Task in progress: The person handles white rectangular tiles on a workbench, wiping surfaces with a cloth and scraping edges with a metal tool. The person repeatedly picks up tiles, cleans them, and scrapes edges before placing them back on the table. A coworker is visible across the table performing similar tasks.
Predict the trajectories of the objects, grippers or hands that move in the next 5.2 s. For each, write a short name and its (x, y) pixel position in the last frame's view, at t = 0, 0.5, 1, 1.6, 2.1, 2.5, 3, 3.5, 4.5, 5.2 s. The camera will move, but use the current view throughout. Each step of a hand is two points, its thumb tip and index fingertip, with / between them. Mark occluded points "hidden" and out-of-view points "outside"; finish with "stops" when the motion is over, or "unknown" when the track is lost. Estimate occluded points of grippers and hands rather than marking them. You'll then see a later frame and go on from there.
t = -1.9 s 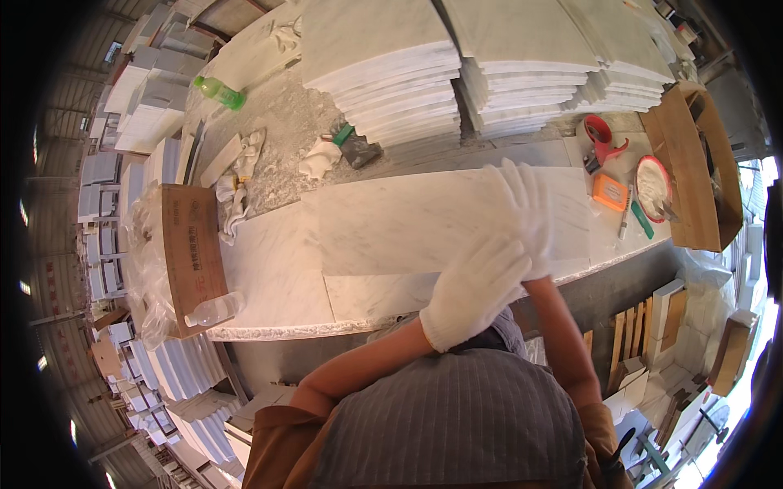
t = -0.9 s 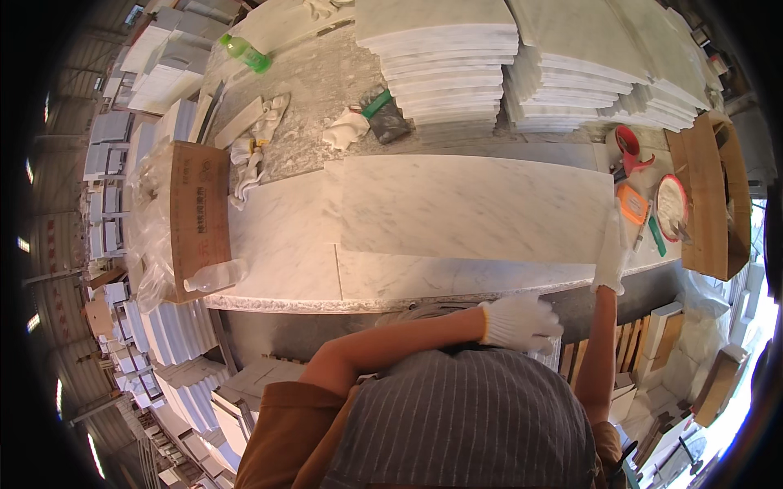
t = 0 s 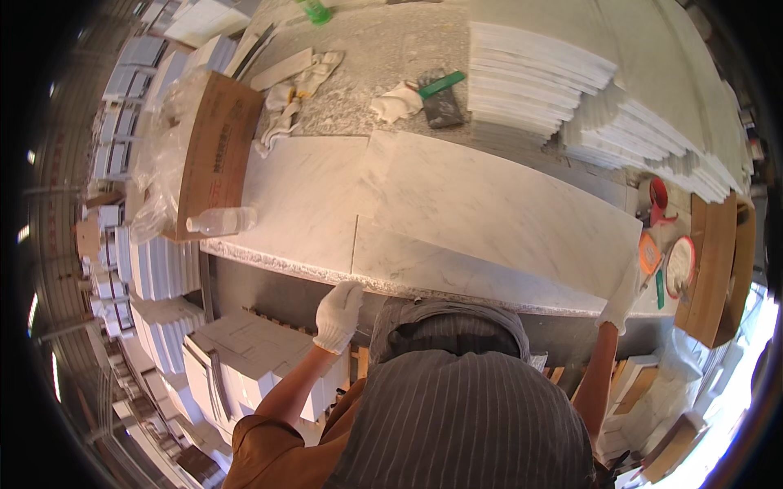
white marble tile: (508, 218) (516, 215) (513, 215) (509, 220) (499, 214) (499, 232) (496, 231) (508, 241) (665, 266) (659, 320)
left hand: (360, 299)/(362, 294) (405, 367)/(406, 370) (407, 364)/(408, 368) (377, 333)/(374, 334) (512, 262)/(518, 274) (519, 256)/(523, 260) (522, 268)/(522, 257) (542, 306)/(537, 282) (643, 325)/(631, 296) (636, 348)/(635, 324)
right hand: (631, 269)/(632, 259) (626, 269)/(634, 255) (621, 268)/(630, 254) (627, 235)/(637, 214) (580, 196)/(583, 185) (583, 197)/(587, 197) (581, 206)/(589, 210) (595, 262)/(609, 230) (669, 291)/(652, 278) (651, 343)/(638, 322)

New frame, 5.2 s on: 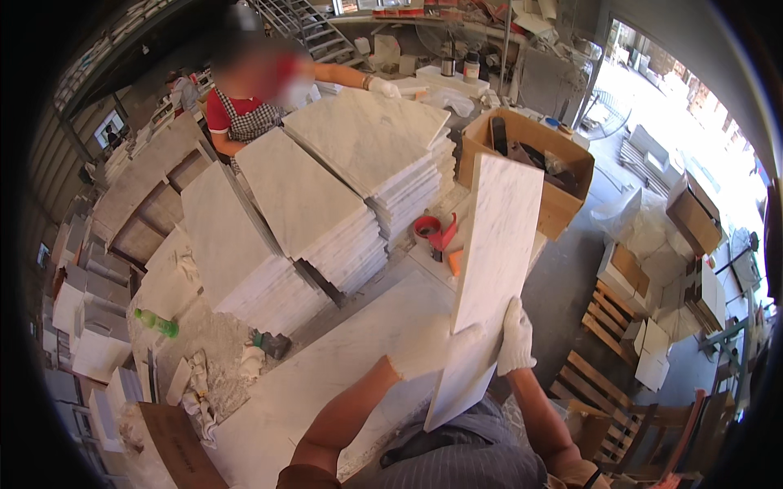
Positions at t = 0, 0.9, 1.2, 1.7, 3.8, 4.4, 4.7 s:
white marble tile: (489, 287) (486, 298) (489, 300) (492, 303) (477, 334) (479, 331) (480, 328)
left hand: (477, 329)/(472, 316) (468, 293)/(452, 302) (476, 302)/(467, 310) (479, 303)/(470, 314) (457, 335)/(450, 348) (459, 331)/(456, 345) (460, 328)/(456, 343)
right hand: (514, 297)/(496, 301) (493, 324)/(477, 325) (503, 329)/(487, 325) (509, 326)/(492, 325) (519, 235)/(513, 233) (516, 236)/(511, 237) (512, 234)/(505, 238)

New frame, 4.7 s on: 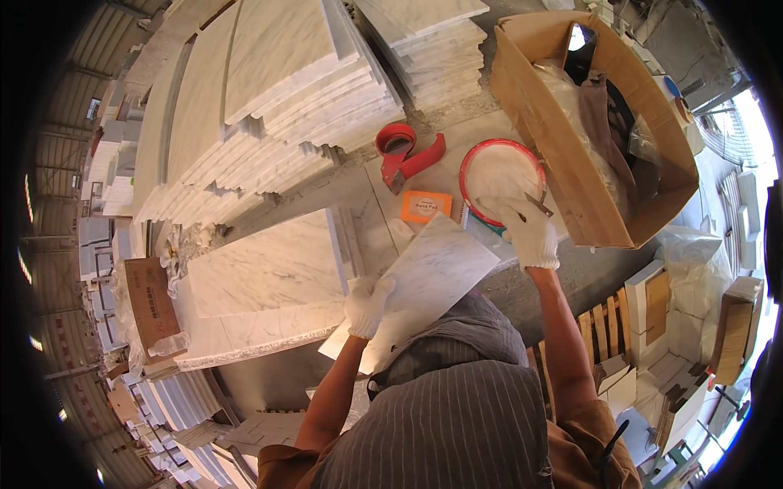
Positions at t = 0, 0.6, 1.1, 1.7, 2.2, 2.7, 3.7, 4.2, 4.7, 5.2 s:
flat metal scraper blade: (511, 210) (513, 211) (513, 217) (454, 221) (451, 223) (452, 220) (510, 211) hidden hidden hidden
right hand: (506, 208)/(500, 204) (505, 210)/(502, 205) (505, 214)/(499, 209) (473, 225)/(469, 218) (472, 227)/(470, 216) (469, 226)/(469, 214) (524, 221)/(522, 204) (485, 194)/(479, 181) (461, 176)/(460, 164) (462, 166)/(458, 158)

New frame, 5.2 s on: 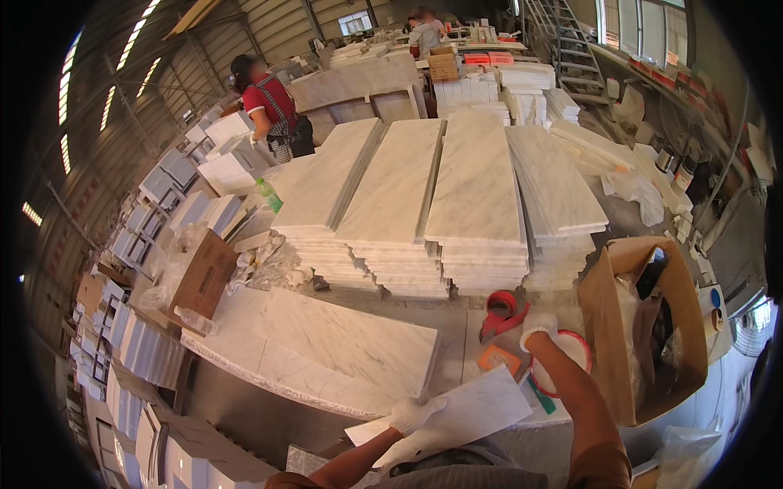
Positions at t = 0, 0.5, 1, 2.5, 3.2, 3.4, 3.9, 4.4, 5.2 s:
small white glue bottle: (538, 320) (542, 317) (573, 315) (528, 377) (525, 373) (525, 373) (525, 372) (525, 371) (575, 321)
right hand: (533, 340)/(532, 333) (537, 330)/(539, 323) (569, 317)/(578, 303) (539, 383)/(534, 374) (536, 376)/(529, 370) (536, 375)/(530, 369) (535, 374)/(530, 367) (536, 375)/(529, 367) (564, 331)/(566, 325)

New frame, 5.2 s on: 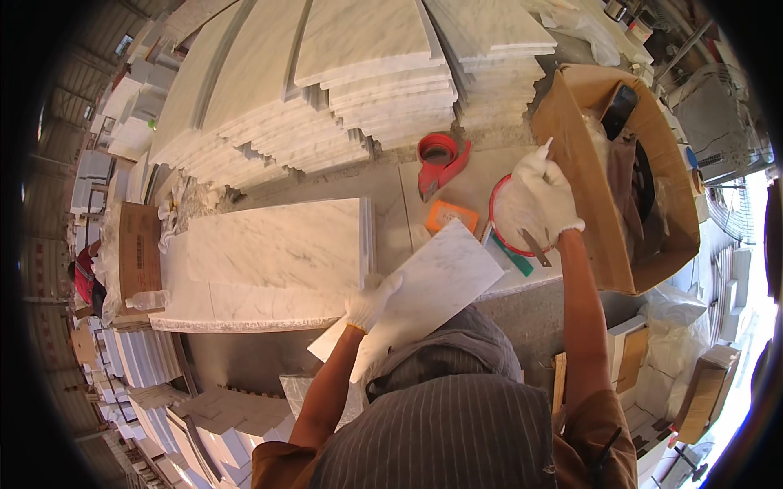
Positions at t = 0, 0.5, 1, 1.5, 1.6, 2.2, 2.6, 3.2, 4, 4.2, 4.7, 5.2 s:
white marble tile: (412, 293) (412, 293) (411, 293) (413, 292) (411, 294) (404, 314) (401, 324) (322, 271) (325, 266) (324, 268) (330, 262) (331, 263)
left hand: (399, 278)/(387, 287) (400, 280)/(387, 293) (400, 279)/(388, 296) (398, 277)/(385, 295) (400, 277)/(385, 295) (403, 288)/(392, 287) (399, 311)/(381, 317) (336, 228)/(319, 226) (406, 237)/(377, 200) (492, 284)/(481, 232) (370, 224)/(357, 202) (373, 222)/(360, 203)
right hand: (524, 174)/(525, 168) (513, 160)/(523, 153) (517, 162)/(525, 147) (521, 163)/(535, 145) (524, 165)/(538, 147) (480, 277)/(490, 241) (481, 279)/(483, 266) (420, 243)/(424, 246) (447, 251)/(436, 248) (506, 264)/(510, 252) (535, 263)/(546, 246) (540, 255)/(547, 240)

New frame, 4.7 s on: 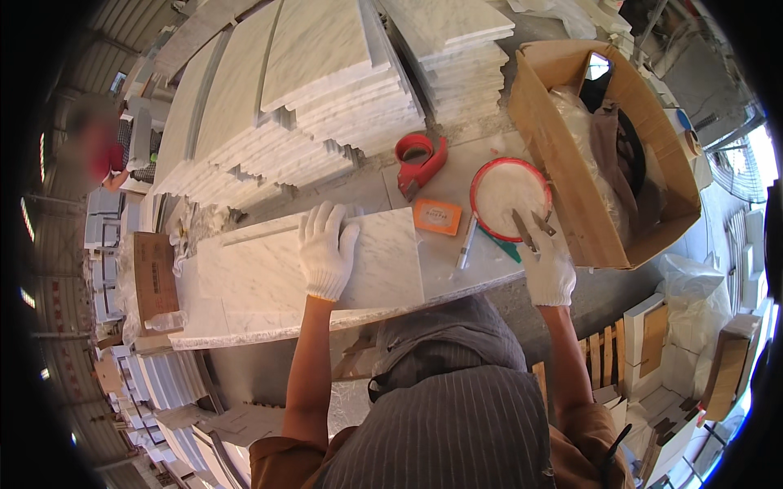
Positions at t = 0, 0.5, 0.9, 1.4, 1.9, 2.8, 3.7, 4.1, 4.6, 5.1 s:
flat metal scraper blade: (524, 231) (523, 226) (468, 204) (395, 208) (394, 214) (397, 209) (400, 216) (396, 214) (403, 212) (435, 211)
right hand: (525, 249)/(536, 230) (529, 240)/(535, 223) (498, 213)/(491, 201) (417, 197)/(413, 192) (416, 198)/(410, 195) (425, 201)/(418, 196) (423, 198)/(416, 195) (424, 199)/(415, 196) (432, 207)/(423, 205) (452, 221)/(440, 208)

